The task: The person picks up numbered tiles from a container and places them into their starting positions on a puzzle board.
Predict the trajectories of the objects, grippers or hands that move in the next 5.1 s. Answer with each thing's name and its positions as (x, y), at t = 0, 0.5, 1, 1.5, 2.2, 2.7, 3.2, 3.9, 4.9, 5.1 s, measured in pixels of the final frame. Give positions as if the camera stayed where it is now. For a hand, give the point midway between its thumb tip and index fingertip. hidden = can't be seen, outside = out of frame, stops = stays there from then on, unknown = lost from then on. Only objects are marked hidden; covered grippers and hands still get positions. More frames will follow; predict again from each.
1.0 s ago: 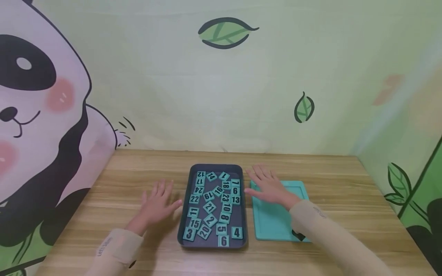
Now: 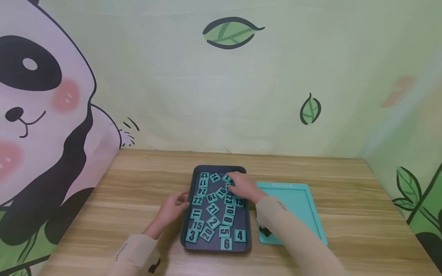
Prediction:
teal number 1 tile: (227, 178) (227, 179) (219, 183) (218, 185) (216, 186) (217, 187) (217, 189) (231, 183) (265, 188) (265, 189)
right hand: (224, 176) (222, 176) (219, 179) (218, 181) (216, 181) (216, 182) (217, 185) (228, 179) (260, 183) (260, 185)

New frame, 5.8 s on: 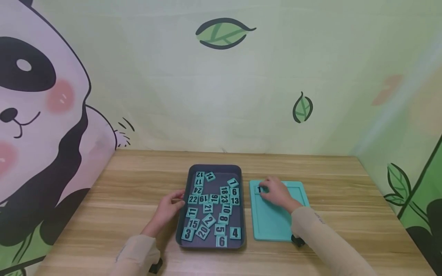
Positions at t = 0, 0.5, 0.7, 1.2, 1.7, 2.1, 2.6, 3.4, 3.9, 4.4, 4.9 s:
teal number 2 tile: (209, 220) (209, 220) (209, 220) (209, 220) (209, 220) (209, 220) (208, 220) (208, 217) (216, 208) (240, 193) (261, 186)
right hand: (254, 186) (247, 183) (243, 183) (229, 187) (215, 204) (208, 213) (206, 214) (206, 211) (214, 203) (236, 188) (255, 183)

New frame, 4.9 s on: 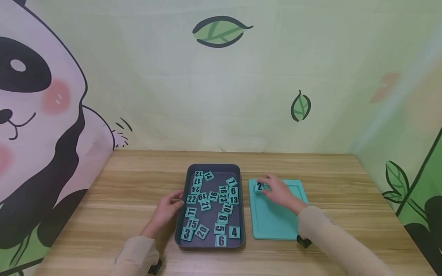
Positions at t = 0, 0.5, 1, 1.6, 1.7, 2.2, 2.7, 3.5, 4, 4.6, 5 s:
teal number 3 tile: (186, 233) (186, 233) (186, 233) (186, 233) (186, 233) (186, 233) (186, 233) (186, 233) (187, 233) (188, 233) (197, 229)
right hand: (253, 182) (261, 183) (261, 184) (251, 183) (248, 183) (226, 192) (209, 207) (189, 224) (188, 225) (190, 224) (200, 222)

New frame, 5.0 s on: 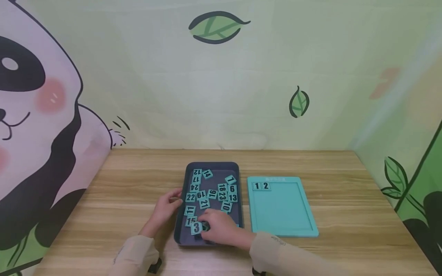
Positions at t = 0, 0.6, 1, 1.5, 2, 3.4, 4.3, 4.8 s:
teal number 3 tile: (196, 228) (222, 210) (243, 198) (264, 190) (276, 188) hidden (275, 185) (275, 185)
right hand: (199, 220) (223, 204) (241, 194) (261, 186) (272, 183) (250, 186) (227, 218) (228, 224)

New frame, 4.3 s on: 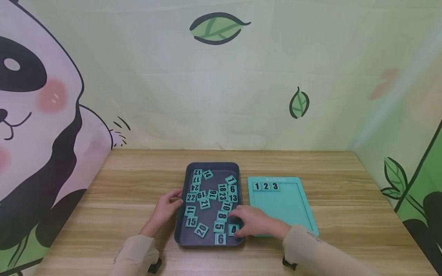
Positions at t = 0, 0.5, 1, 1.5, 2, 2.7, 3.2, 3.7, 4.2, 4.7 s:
teal number 4 tile: (234, 230) (234, 230) (232, 227) (239, 208) (262, 197) (284, 186) stops
right hand: (227, 219) (228, 224) (226, 221) (235, 203) (255, 193) (276, 182) (277, 182) (276, 181) (263, 179) (246, 184)

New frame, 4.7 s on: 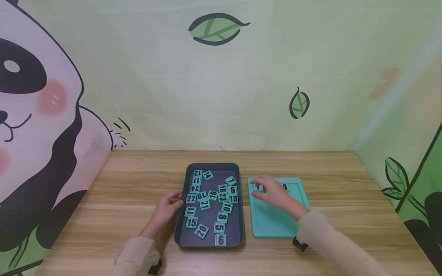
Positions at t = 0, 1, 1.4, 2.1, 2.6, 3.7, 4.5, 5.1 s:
teal number 5 tile: (220, 228) (220, 228) (218, 227) (211, 224) (212, 220) (253, 195) (283, 186) (294, 187)
right hand: (246, 185) (220, 220) (217, 222) (207, 219) (209, 213) (249, 192) (275, 182) (286, 183)

